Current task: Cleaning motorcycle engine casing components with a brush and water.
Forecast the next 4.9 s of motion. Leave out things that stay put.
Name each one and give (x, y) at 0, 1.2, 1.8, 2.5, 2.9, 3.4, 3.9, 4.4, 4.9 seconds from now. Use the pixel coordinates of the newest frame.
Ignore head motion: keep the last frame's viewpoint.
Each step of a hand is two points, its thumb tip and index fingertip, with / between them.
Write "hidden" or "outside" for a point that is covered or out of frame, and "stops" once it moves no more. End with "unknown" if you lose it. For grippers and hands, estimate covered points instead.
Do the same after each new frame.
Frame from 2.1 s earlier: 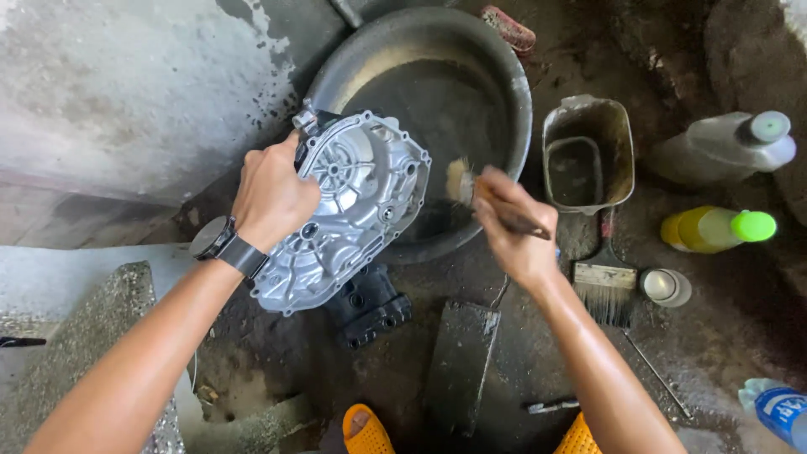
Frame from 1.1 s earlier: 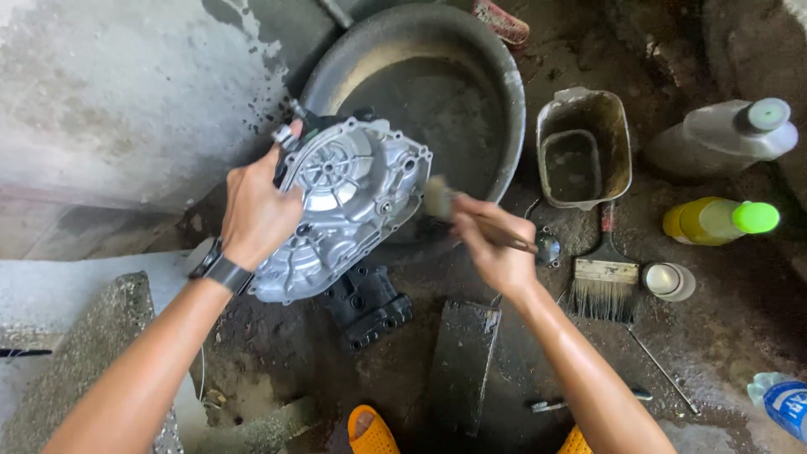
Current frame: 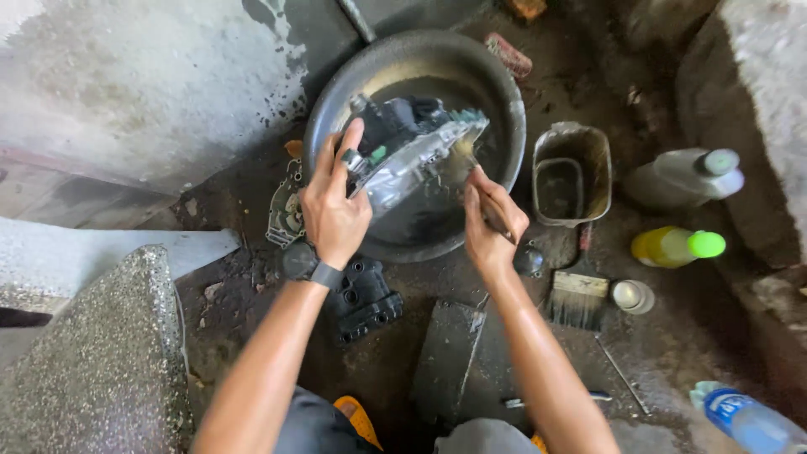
large silver and black engine cover: (410, 158) (396, 168) (392, 142) (394, 146) (383, 148) (392, 136) (405, 155) (432, 153) (420, 161)
small wooden-handled paintbrush: (480, 183) (455, 163) (426, 210) (461, 229) (470, 196) (428, 237) (516, 225) (541, 216) (541, 226)
left hand: (356, 182)/(358, 125) (352, 187)/(345, 164) (353, 177)/(324, 143) (354, 178)/(326, 146) (353, 181)/(337, 159) (357, 182)/(343, 162) (369, 184)/(359, 170) (382, 184)/(382, 170) (375, 188)/(374, 172)
right hand: (473, 187)/(474, 176) (457, 182)/(449, 169) (417, 218)/(411, 211) (445, 228)/(442, 230) (456, 190)/(453, 182) (420, 236)/(417, 231) (496, 216)/(496, 214) (497, 185)/(506, 199) (509, 182)/(506, 197)

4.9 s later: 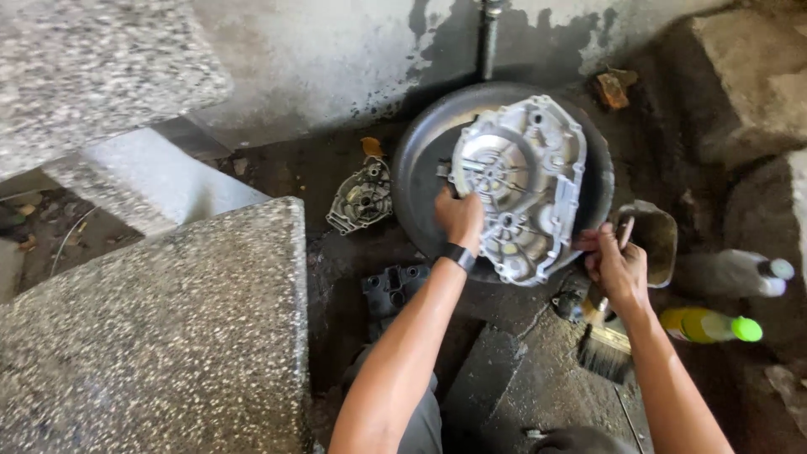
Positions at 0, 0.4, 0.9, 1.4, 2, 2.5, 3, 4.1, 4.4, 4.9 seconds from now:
large silver and black engine cover: (521, 187) (498, 186) (518, 192) (525, 150) (504, 139) (466, 137) (462, 138) (492, 135) (509, 117) (505, 118)
small wooden-handled paintbrush: (609, 271) (536, 338) (501, 355) stops
left hand: (468, 197)/(467, 182) (458, 198)/(454, 180) (473, 192)/(468, 170) (486, 146)/(480, 133) outside outside outside outside outside (465, 101)/(439, 94)
right hand: (602, 227)/(584, 239) (531, 359)/(520, 347) (572, 314)/(564, 295) (553, 164)/(545, 165) (531, 145)/(523, 151) (493, 139)/(487, 147) (490, 137)/(484, 143) (516, 129)/(511, 137) (522, 131)/(522, 138) (529, 138)/(521, 144)

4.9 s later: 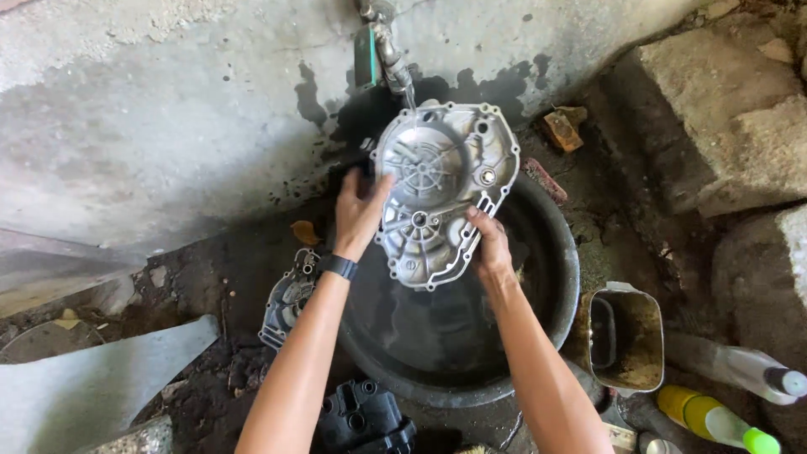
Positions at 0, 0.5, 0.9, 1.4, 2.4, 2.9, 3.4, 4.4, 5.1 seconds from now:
large silver and black engine cover: (441, 189) (477, 180) (512, 173) (484, 186) (391, 212) (403, 193) (398, 193) (393, 196) (428, 191)
left hand: (386, 179)/(356, 167) (425, 194)/(429, 189) (460, 149)/(453, 156) (431, 163)/(428, 127) (350, 227)/(353, 233) (373, 225)/(372, 218) (366, 223)/(366, 215) (323, 187)/(316, 172) (373, 229)/(374, 219)
right hand: (473, 209)/(466, 213) (493, 211)/(496, 211) (508, 221)/(516, 221) (466, 214)/(468, 220) (437, 201)/(448, 199) (461, 197)/(463, 173) (464, 185)/(463, 165) (449, 203)/(442, 199) (519, 169)/(519, 165)

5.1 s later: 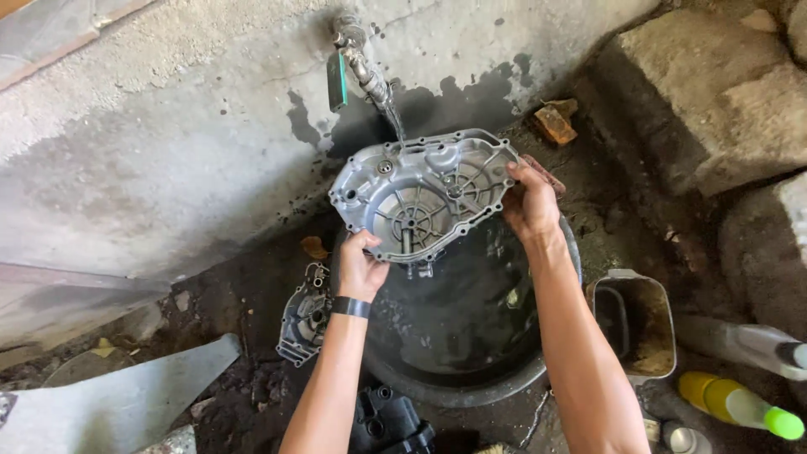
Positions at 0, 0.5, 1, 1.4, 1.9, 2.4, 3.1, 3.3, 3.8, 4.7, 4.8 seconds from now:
large silver and black engine cover: (422, 195) (414, 207) (377, 219) (366, 226) (405, 216) (423, 185) (436, 202) (444, 199) (448, 212) (414, 240) (411, 244)
left hand: (373, 239)/(374, 229) (369, 256)/(369, 245) (344, 275)/(341, 271) (372, 286)/(344, 253) (362, 265)/(356, 243) (377, 211)/(369, 192) (390, 254)/(408, 207) (322, 162)/(327, 154) (413, 102)/(402, 128) (431, 149)/(402, 148) (431, 144)/(403, 146)
right hand: (511, 164)/(511, 160) (498, 172)/(490, 156) (451, 179)/(447, 158) (421, 202)/(415, 202) (471, 178)/(448, 179) (470, 180)/(445, 193) (521, 177)/(475, 170) (522, 190)/(478, 175) (528, 196)/(488, 188) (474, 211)/(447, 217) (463, 214)/(441, 218)

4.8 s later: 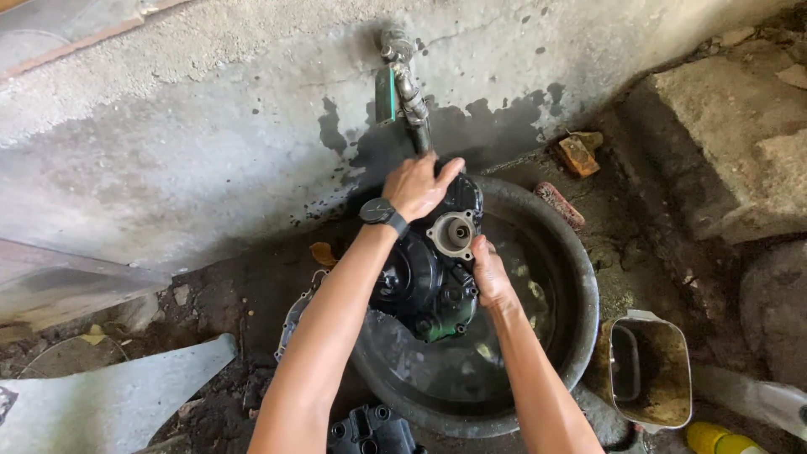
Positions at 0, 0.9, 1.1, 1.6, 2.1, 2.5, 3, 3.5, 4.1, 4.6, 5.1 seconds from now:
large silver and black engine cover: (426, 259) (475, 206) (483, 194) (481, 192) (473, 214) (474, 222) (469, 275) (462, 308) (483, 292) (506, 221) (559, 258)
green tap lever: (387, 95) (387, 95) (387, 95) (367, 76) (335, 59) (335, 59) (335, 59) (335, 59) (335, 59) hidden hidden
small silver engine cover: (295, 318) (295, 318) (295, 318) (295, 318) (295, 318) (295, 318) (295, 318) (295, 318) (295, 318) (295, 318) (304, 289)
left hand: (460, 163)/(429, 161) (329, 42)/(344, 56) (378, 70)/(364, 70) (354, 88)/(354, 88) (407, 129)/(396, 95) (535, 360)/(513, 281) (440, 337)/(467, 299) (413, 325)/(395, 316) (411, 316)/(392, 296) (295, 304)/(284, 298) (305, 313)/(315, 318)
right hand: (482, 234)/(457, 235) (558, 206)/(515, 185) (568, 204)/(527, 181) (570, 197)/(532, 171) (573, 199)/(528, 181) (583, 213)/(527, 192) (555, 225)/(493, 211) (542, 233)/(484, 248) (532, 331)/(523, 309) (547, 271)/(553, 247) (649, 328)/(682, 297)

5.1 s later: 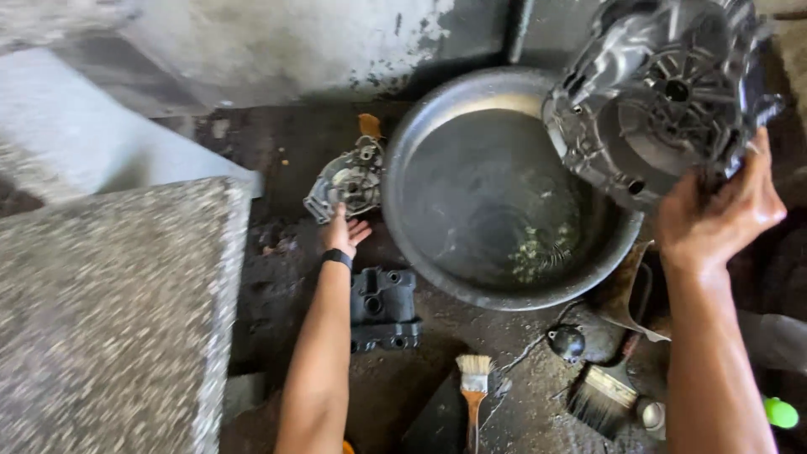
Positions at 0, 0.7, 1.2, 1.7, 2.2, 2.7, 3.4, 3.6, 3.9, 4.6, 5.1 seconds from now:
large silver and black engine cover: (656, 101) (663, 109) (642, 135) (578, 158) (508, 153) (302, 225) (166, 282) (143, 289) (107, 307) (67, 318) (135, 287)
small silver engine cover: (347, 182) (351, 187) (329, 217) (353, 304) (383, 322) (423, 326) (452, 329) (452, 327) (460, 328) (437, 330) (445, 298)
left hand: (341, 204)/(345, 215) (360, 204)/(360, 210) (345, 245)/(350, 233) (355, 342)/(367, 339) (373, 363)/(381, 367) (404, 359)/(417, 357) (435, 361)/(445, 369) (436, 360)/(444, 368) (447, 357)/(454, 361) (432, 354)/(444, 356) (428, 338)/(431, 325)
right hand: (712, 166)/(756, 125) (744, 146)/outside (712, 178)/(751, 139) (631, 195)/(638, 186) (540, 206)/(538, 202) (414, 232)/(409, 202) (271, 254)/(295, 229) (255, 262)/(274, 256) (217, 270)/(244, 267) (153, 255)/(256, 294) (547, 276)/(555, 273)

